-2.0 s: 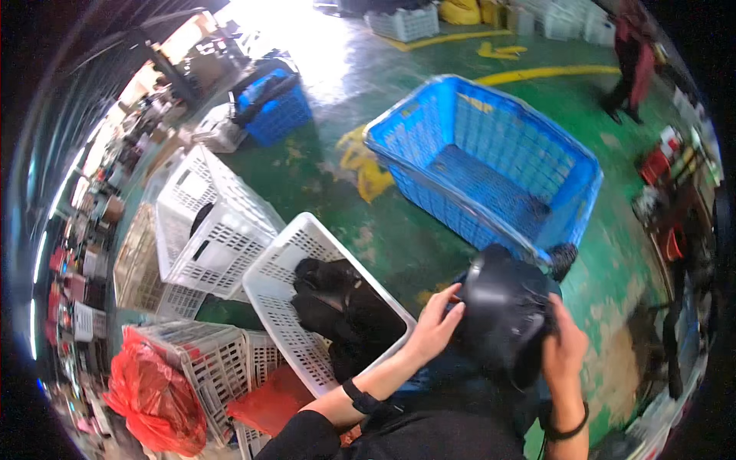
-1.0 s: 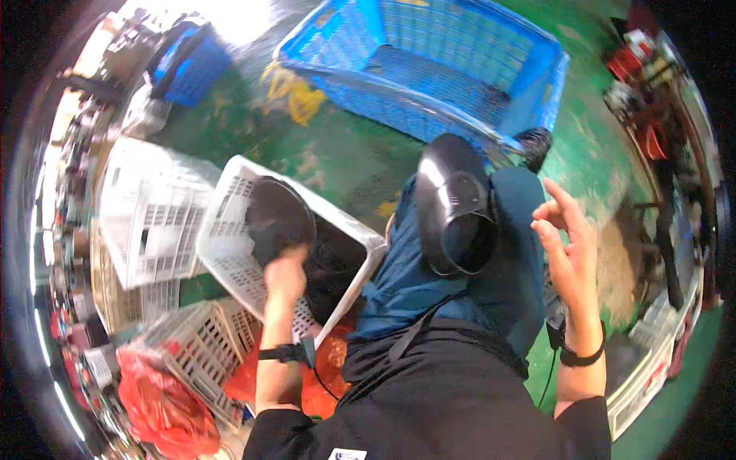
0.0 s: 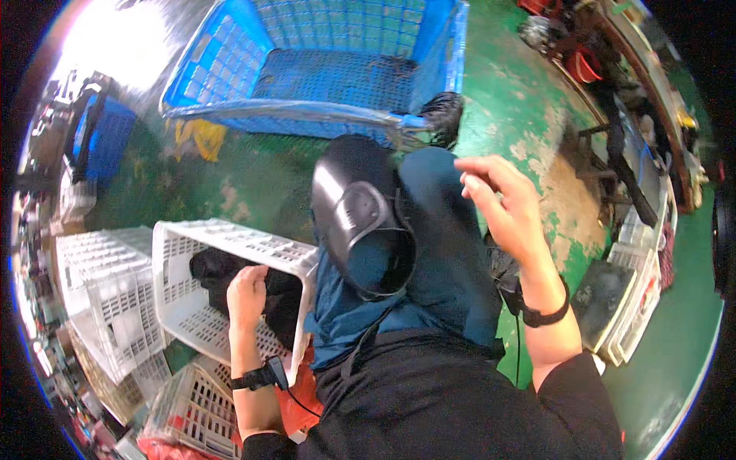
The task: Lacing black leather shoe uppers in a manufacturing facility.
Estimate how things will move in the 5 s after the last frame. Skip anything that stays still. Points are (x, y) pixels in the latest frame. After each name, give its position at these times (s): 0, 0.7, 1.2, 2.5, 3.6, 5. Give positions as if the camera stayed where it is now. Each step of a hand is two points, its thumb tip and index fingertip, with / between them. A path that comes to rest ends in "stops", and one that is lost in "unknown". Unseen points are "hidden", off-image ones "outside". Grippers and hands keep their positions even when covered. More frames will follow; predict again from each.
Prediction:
black leather shoe upper: (362, 215) (362, 215) (362, 215) (372, 199) (380, 200) (357, 220)
thin black shoelace: hidden (449, 117) hidden (419, 205) (390, 197) (346, 198)
left hand: (259, 279)/(264, 271) (317, 225)/(337, 206) (410, 174)/(417, 108) (377, 232)/(375, 207) (375, 211)/(377, 199) (319, 211)/(329, 201)
right hand: (467, 183)/(461, 168) (454, 119)/(456, 119) (469, 99)/(474, 100) (428, 203)/(428, 203) (401, 201)/(401, 198) (359, 205)/(365, 204)

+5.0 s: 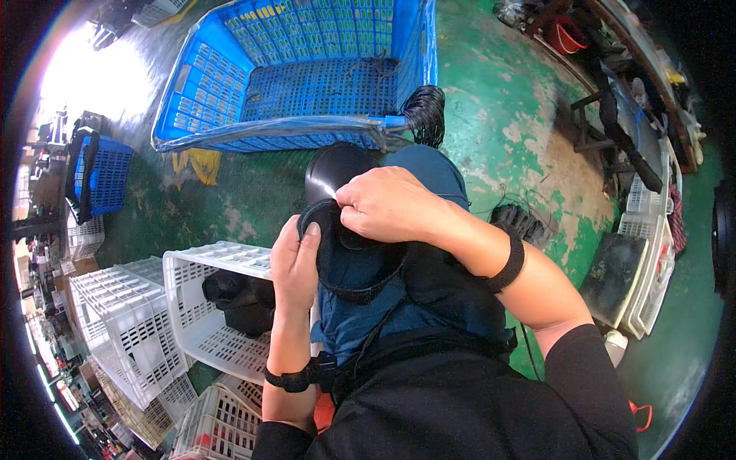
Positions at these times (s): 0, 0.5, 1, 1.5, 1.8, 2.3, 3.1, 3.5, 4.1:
black leather shoe upper: (348, 228) (345, 197) (351, 224) (351, 224) (351, 224) (351, 224) (349, 225) (349, 227) (353, 221)
thin black shoelace: (337, 207) (398, 200) (518, 193) (273, 390) (190, 407) (407, 299) (335, 198) (331, 204) (321, 205)
left hand: (312, 223)/(322, 212) (269, 190)/(273, 190) (72, 266)/(68, 240) unknown
right hand: (350, 212)/(357, 211) (343, 203)/(353, 174) (605, 159)/(602, 164) unknown

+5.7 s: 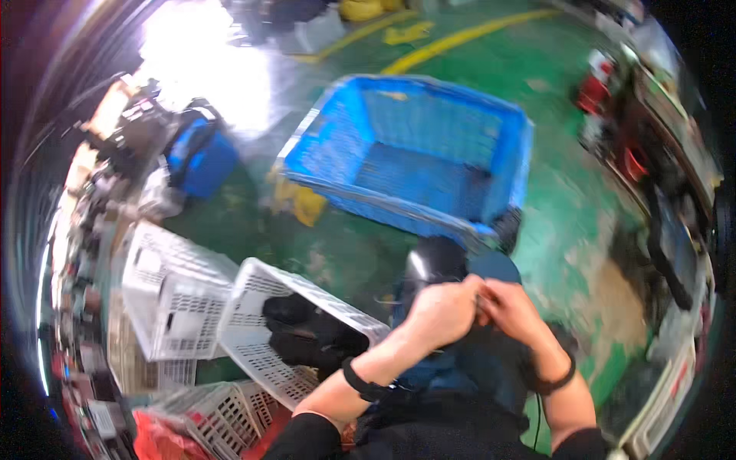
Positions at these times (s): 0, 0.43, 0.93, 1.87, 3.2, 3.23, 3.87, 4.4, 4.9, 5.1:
black leather shoe upper: (435, 270) (435, 270) (435, 270) (453, 303) (448, 300) (448, 300) (445, 292) (441, 290) (451, 297) (444, 297)
thin black shoelace: hidden (439, 294) (473, 292) (473, 290) (477, 292) (477, 292) (480, 295) (482, 292) (484, 290) (489, 293)
left hand: (474, 298)/(478, 292) (418, 267)/(431, 256) (450, 274)/(467, 257) (460, 296)/(459, 294) (468, 299)/(465, 299) (468, 299)/(465, 299) (470, 298)/(466, 298) (463, 300)/(457, 300) (449, 315)/(449, 278) (438, 317)/(424, 302)
right hand: (481, 302)/(478, 305) (512, 289)/(508, 273) (510, 303)/(506, 298) (483, 295)/(483, 298) (486, 298)/(484, 297) (487, 297)/(486, 295) (484, 297)/(480, 294) (477, 299)/(475, 296) (548, 268)/(542, 270) (595, 263)/(592, 271)

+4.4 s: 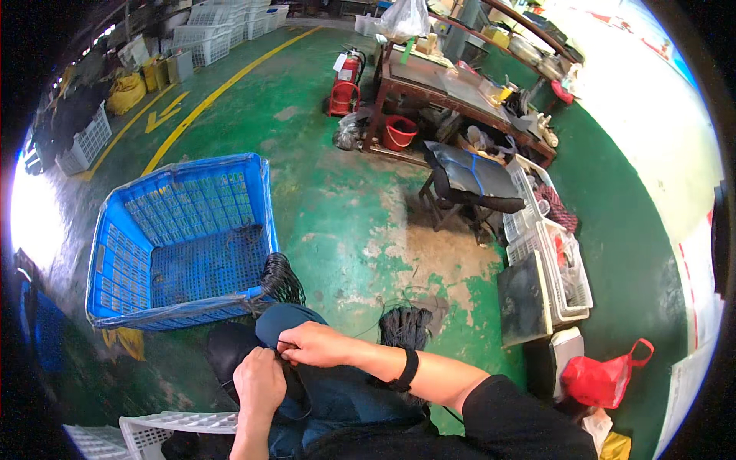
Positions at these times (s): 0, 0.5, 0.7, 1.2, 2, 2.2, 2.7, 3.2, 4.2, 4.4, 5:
thin black shoelace: (284, 347) (283, 345) (281, 350) (243, 370) (242, 372) (243, 366) (231, 378) (251, 370) hidden hidden (275, 371)
left hand: (276, 362)/(273, 365) (268, 384)/(240, 358) (261, 392)/(238, 388) (242, 384)/(244, 378) (245, 383)/(246, 376) (241, 376)/(242, 372) (160, 406)/(161, 405) (235, 399)/(215, 390) (306, 371)/(288, 341) (281, 356)/(277, 348) (258, 366)/(267, 353)
right hand: (286, 354)/(285, 352) (325, 291)/(321, 297) (357, 264)/(359, 272) (256, 374)/(236, 358) (254, 373)/(230, 355) (253, 372)/(228, 353) (275, 380)/(258, 336) (290, 359)/(270, 339) (255, 372)/(240, 373) (244, 366)/(207, 323) (302, 393)/(300, 387)

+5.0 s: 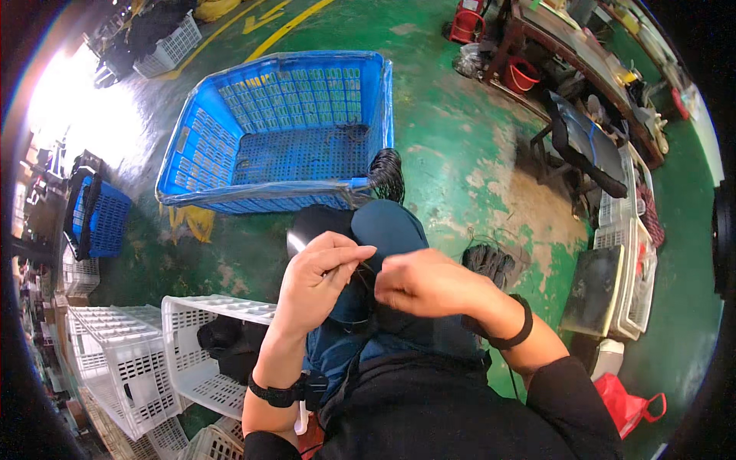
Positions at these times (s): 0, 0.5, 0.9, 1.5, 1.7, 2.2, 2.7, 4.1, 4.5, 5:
black leather shoe upper: (336, 259) (336, 259) (336, 259) (336, 259) (336, 259) (336, 259) (334, 263) (327, 256) (331, 281) (120, 384)
thin black shoelace: (366, 268) (342, 251) (336, 254) (332, 252) (330, 249) (325, 248) (334, 241) (327, 259) (327, 261) (117, 339)
left hand: (350, 257)/(365, 246) (337, 231)/(347, 203) (278, 251)/(291, 229) (308, 253)/(295, 253) (316, 252)/(305, 252) (314, 247)/(299, 250) (329, 246)/(323, 246) (297, 294)/(275, 250) (315, 313)/(322, 292) (158, 372)/(155, 367)
right hand: (386, 299)/(384, 293) (345, 228)/(339, 224) (379, 234)/(378, 235) (369, 229)/(351, 237) (362, 233)/(338, 232) (358, 238)/(334, 235) (343, 239)/(340, 231) (378, 262)/(362, 231) (367, 273)/(347, 237) (416, 214)/(400, 199)

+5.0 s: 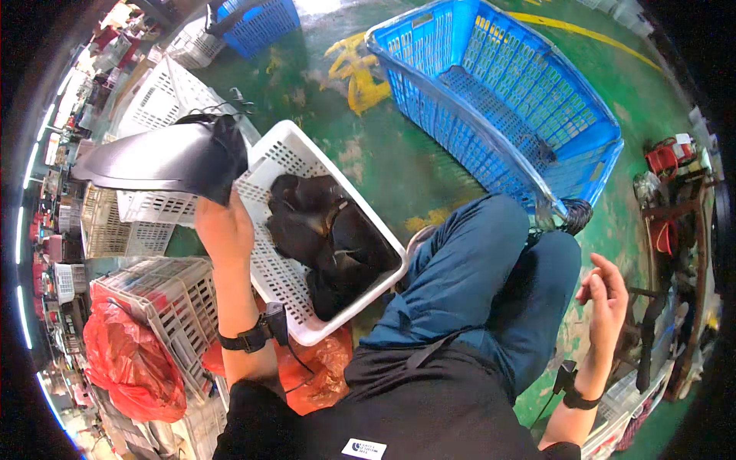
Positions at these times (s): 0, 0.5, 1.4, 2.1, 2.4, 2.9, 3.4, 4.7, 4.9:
bunch of black leather shoe uppers: (297, 213) (297, 213) (298, 209) (298, 198) (295, 200) (298, 204) (237, 160) (397, 212) (293, 220)
black leather shoe upper: hidden hidden hidden hidden hidden hidden (301, 200) (594, 175) (590, 171)
left hand: (235, 184)/(234, 175) (370, 279)/(371, 263) (295, 238)/(307, 221) (323, 212)/(345, 207) (316, 228)/(328, 215) (294, 216)/(297, 211) (211, 186)/(211, 174) (319, 147)/(336, 122) (295, 128)/(312, 121)
right hand: (593, 277)/(591, 255) (580, 283)/(574, 269) (613, 324)/(612, 322) (618, 317)/(613, 316) (617, 316)/(612, 313) (614, 309)/(609, 306) (559, 212)/(554, 203) (604, 175)/(598, 150) (589, 176)/(590, 150)

